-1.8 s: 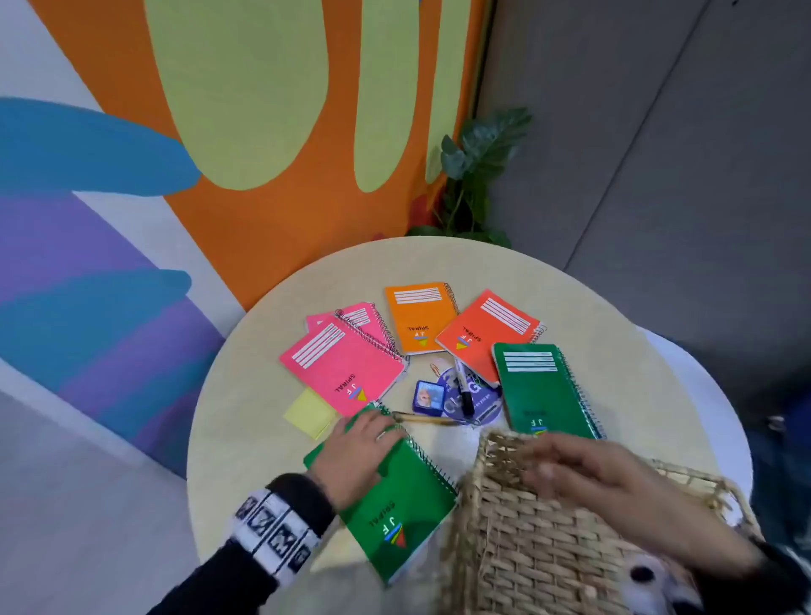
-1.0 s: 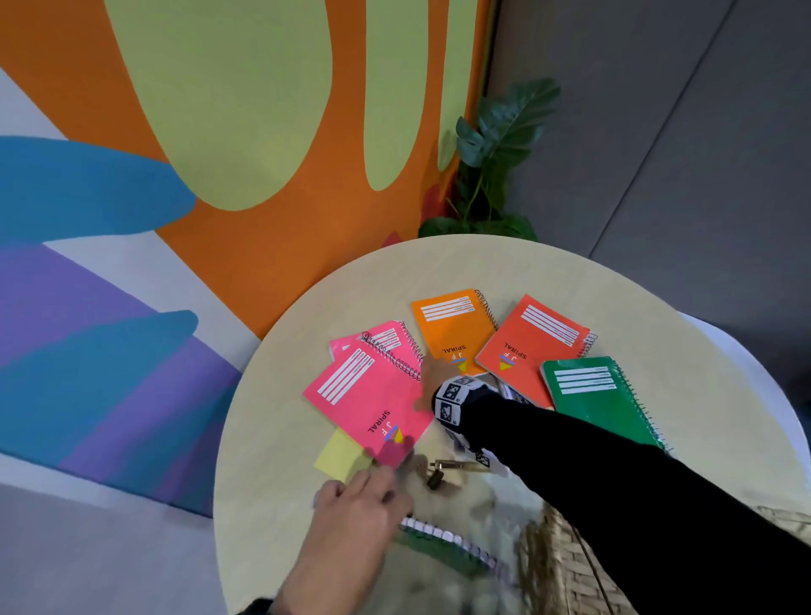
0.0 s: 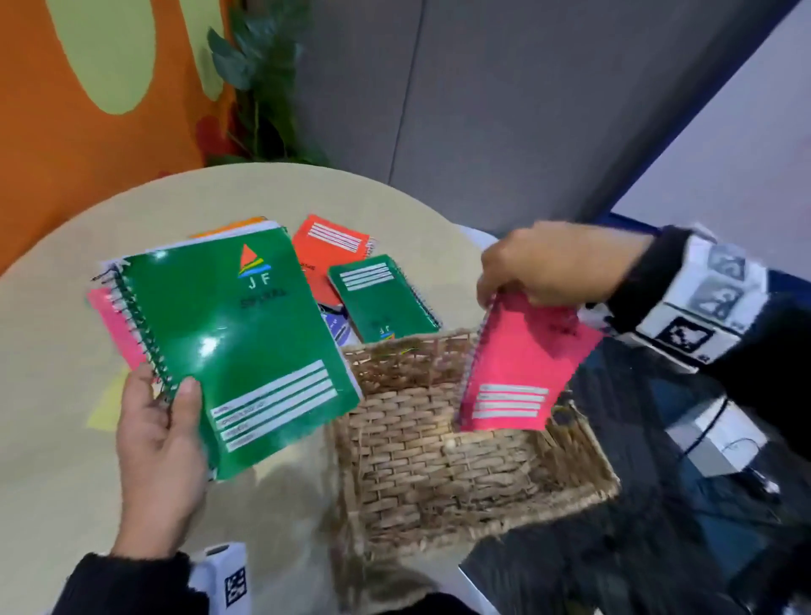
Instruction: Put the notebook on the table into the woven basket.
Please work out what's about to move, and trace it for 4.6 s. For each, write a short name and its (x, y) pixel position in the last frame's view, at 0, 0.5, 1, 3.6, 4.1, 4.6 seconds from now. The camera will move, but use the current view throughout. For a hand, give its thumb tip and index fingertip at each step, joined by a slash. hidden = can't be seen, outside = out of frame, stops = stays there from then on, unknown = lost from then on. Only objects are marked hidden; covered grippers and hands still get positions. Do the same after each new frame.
green spiral notebook: (238, 345) (352, 387) (495, 418) (468, 453) stops
pink spiral notebook: (522, 361) (497, 448) (510, 507) (510, 507) hidden hidden
pink spiral notebook: (117, 323) (117, 323) (117, 323) hidden (251, 356) (368, 390)
orange spiral notebook: (231, 227) (231, 227) (231, 227) (348, 153) (507, 415) (491, 442)
left hand: (186, 378)/(193, 355) (298, 400)/(305, 373) (415, 410)/(420, 385) unknown
right hand: (513, 290)/(477, 305) (463, 384)/(423, 385) (517, 415)/(494, 388) (405, 121)/(392, 115) (477, 441)/(475, 444) (467, 403)/(446, 372)

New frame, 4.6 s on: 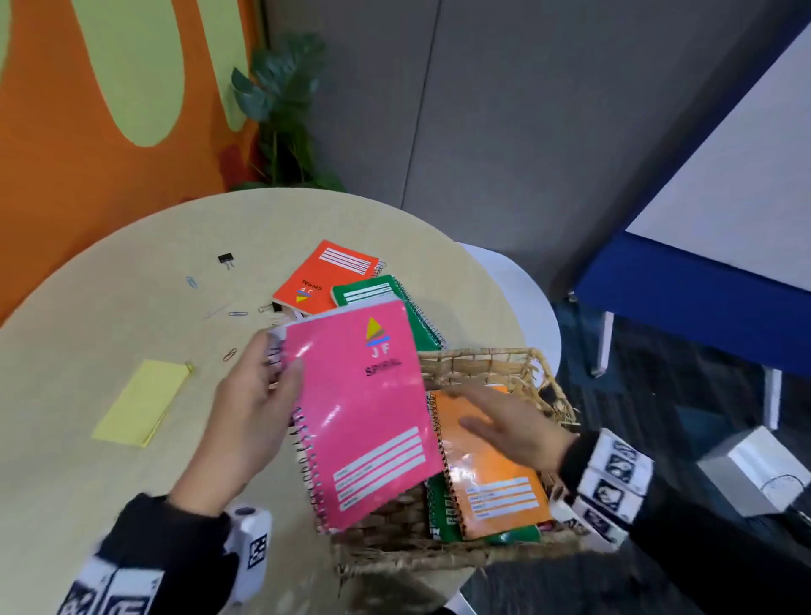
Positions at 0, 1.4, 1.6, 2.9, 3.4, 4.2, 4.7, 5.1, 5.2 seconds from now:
pink spiral notebook: (362, 408) (494, 459) stops
orange spiral notebook: (492, 467) (455, 439) (455, 439) (455, 439) (455, 439) hidden hidden hidden hidden
red-orange spiral notebook: (326, 276) (326, 276) (326, 276) (331, 253) (460, 372) (501, 470) (468, 505) hidden hidden
green spiral notebook: (393, 304) (395, 333) (390, 330) hidden hidden (399, 430) (499, 449) (496, 457) (496, 457)
left hand: (303, 354)/(312, 336) (396, 319)/(428, 309) (395, 314)/(412, 300) unknown
right hand: (458, 423)/(438, 392) (467, 354)/(470, 345) (472, 299)/(472, 291) (348, 230)/(343, 230) (509, 323)/(467, 320) (487, 407)/(452, 376) (597, 471)/(583, 452) (543, 468)/(528, 450) (526, 453)/(513, 437)

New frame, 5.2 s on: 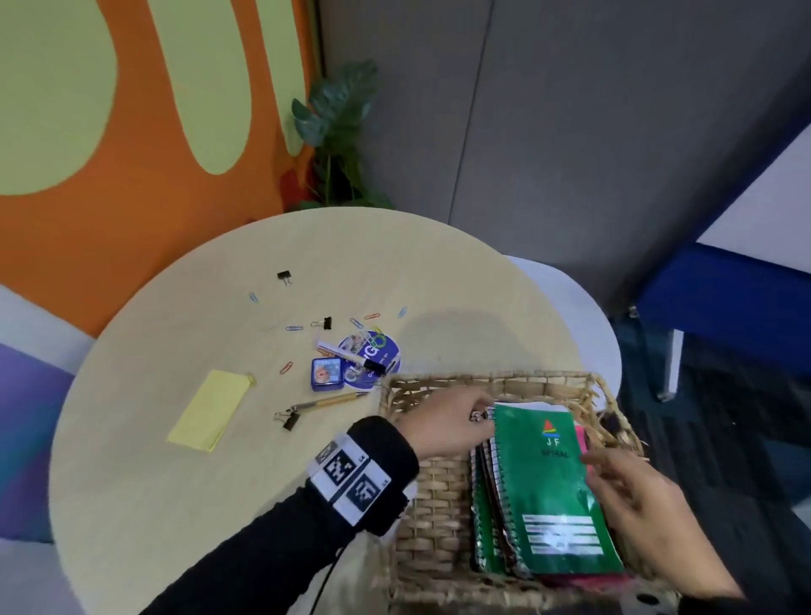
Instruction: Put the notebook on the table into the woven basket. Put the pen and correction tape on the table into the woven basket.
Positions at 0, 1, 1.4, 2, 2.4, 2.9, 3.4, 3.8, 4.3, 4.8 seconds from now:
wooden pen: (326, 401) (341, 384) (317, 409) (398, 398) (426, 438) (433, 464) (438, 486) (435, 472) stops
white marker with black cap: (351, 358) (343, 355) (351, 317) (443, 434) (442, 434) (448, 463) stops
blue correction tape: (327, 373) (327, 373) (327, 373) (327, 373) (327, 373) (327, 373) (327, 373) (327, 373) (327, 373) (353, 394)
black binder clip: (289, 420) (289, 420) (289, 420) (289, 420) (289, 420) (289, 420) (289, 420) (292, 422) (296, 425) (289, 467)
left hand: (493, 412)/(496, 397) (336, 390)/(340, 381) (319, 397)/(316, 384) (401, 378)/(400, 373) (432, 415)/(429, 389) (435, 444)/(433, 445) (444, 434)/(431, 442) (325, 377)/(321, 380) (293, 425)/(293, 427) (291, 463)/(287, 453)
right hand: (585, 487)/(571, 469) (365, 363)/(355, 347) (347, 321)/(362, 317) (442, 457)/(449, 441) (439, 464)/(446, 458) (520, 448)/(530, 465) (527, 465)/(533, 478) (483, 416)/(481, 413) (325, 353)/(328, 345) (299, 358)/(302, 353)

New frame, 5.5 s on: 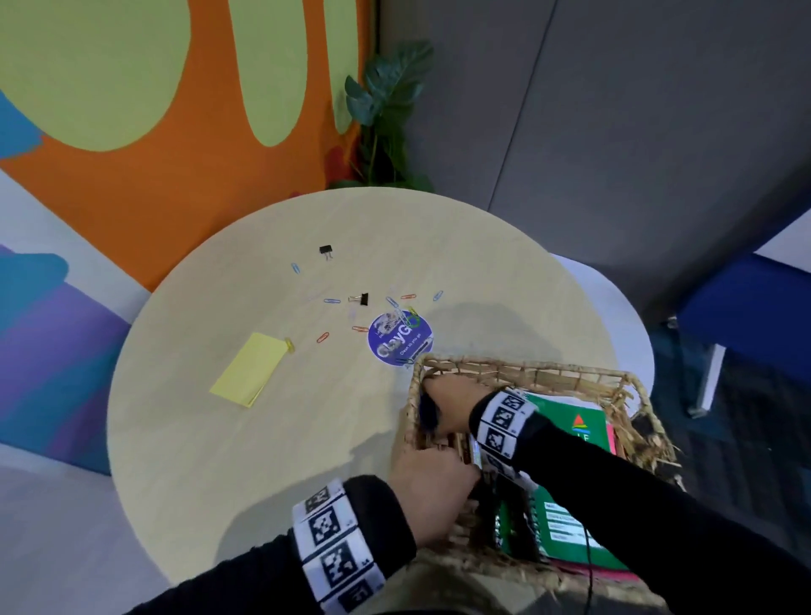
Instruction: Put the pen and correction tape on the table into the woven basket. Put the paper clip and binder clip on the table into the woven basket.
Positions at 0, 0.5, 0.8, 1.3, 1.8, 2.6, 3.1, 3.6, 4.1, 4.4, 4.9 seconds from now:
yellow sticky note: (250, 369) (250, 369) (250, 369) (250, 369) (250, 369) (250, 369) (250, 369) (250, 369) (250, 369) (250, 369) (265, 351)
dark paper clip: hidden hidden hidden hidden (397, 342) (367, 367) (389, 344) (429, 396) hidden hidden hidden
yellow paper clip: hidden hidden hidden hidden (414, 310) (407, 308) (441, 291) hidden hidden hidden hidden
right hand: (432, 433)/(431, 406) (486, 401)/(473, 365) (509, 428)/(503, 396) (509, 410)/(500, 390) (465, 418)/(462, 406) (412, 307)/(415, 292) (447, 288)/(445, 292) (449, 474)/(443, 476) (497, 440)/(496, 442) (503, 450)/(499, 443) (457, 361)/(452, 361)

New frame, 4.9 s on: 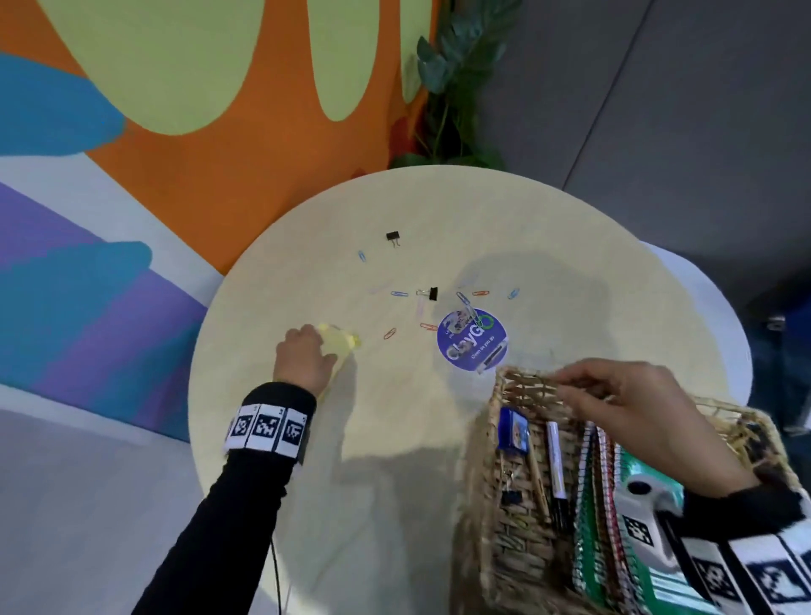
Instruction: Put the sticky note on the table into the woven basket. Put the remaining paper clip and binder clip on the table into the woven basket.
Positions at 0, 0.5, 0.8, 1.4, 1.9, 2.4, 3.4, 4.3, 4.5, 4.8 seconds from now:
yellow sticky note: (332, 345) (330, 362) (326, 365) (332, 356) (493, 373) (575, 400) (548, 404) stops
yellow paper clip: (355, 339) (355, 339) (351, 335) (486, 380) hidden hidden hidden hidden hidden hidden
red paper clip: (428, 326) (428, 326) (428, 326) (428, 326) (428, 326) (428, 326) (432, 317) (416, 338) (432, 347) (464, 348)
pale green paper clip: (475, 314) (475, 314) (475, 314) (475, 314) (475, 314) (475, 314) (475, 314) (470, 315) (483, 290) (546, 423)
left hand: (334, 356)/(315, 344) (329, 384)/(300, 360) (328, 384)/(292, 362) (310, 365)/(307, 364) (468, 373)/(463, 366) (546, 373)/(548, 379) (434, 321)/(434, 318) (418, 332)/(414, 336) (433, 339)/(428, 345) (463, 351)/(465, 345)
right hand: (557, 394)/(552, 394) (355, 323)/(362, 325) (357, 326)/(359, 328) (499, 381)/(495, 384) (522, 505)/(512, 497) (589, 522)/(581, 513) (530, 285)/(526, 289) (470, 317)/(483, 301) (487, 294)/(494, 293) (550, 417)/(549, 418)

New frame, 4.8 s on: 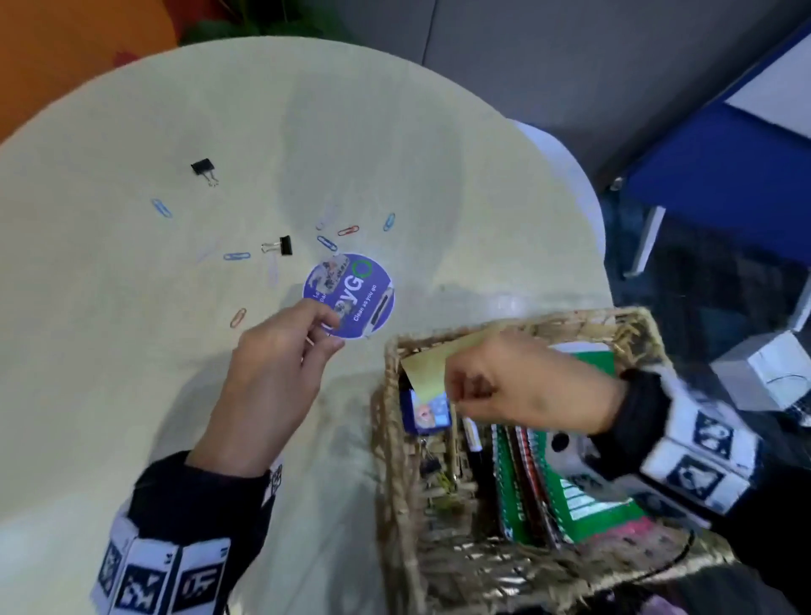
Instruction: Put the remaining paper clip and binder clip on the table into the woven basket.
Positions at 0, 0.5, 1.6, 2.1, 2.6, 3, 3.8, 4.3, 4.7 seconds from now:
red paper clip: (338, 330) (460, 479) hidden hidden hidden hidden hidden hidden hidden
red paper clip: (238, 317) (238, 317) (238, 317) (238, 317) (238, 317) (240, 317) (352, 346) hidden hidden
dark paper clip: hidden hidden hidden (476, 304) (479, 327) (464, 298) (432, 451) hidden hidden
left hand: (336, 338)/(336, 331) (461, 498)/(471, 498) (265, 326)/(270, 311) unknown
right hand: (457, 404)/(457, 406) (461, 497)/(449, 476) (510, 262)/(520, 265) (491, 307)/(488, 315) (496, 335)/(487, 337) (480, 312)/(489, 320) (441, 454)/(450, 455) (490, 423)/(487, 416) (541, 473)/(534, 463)

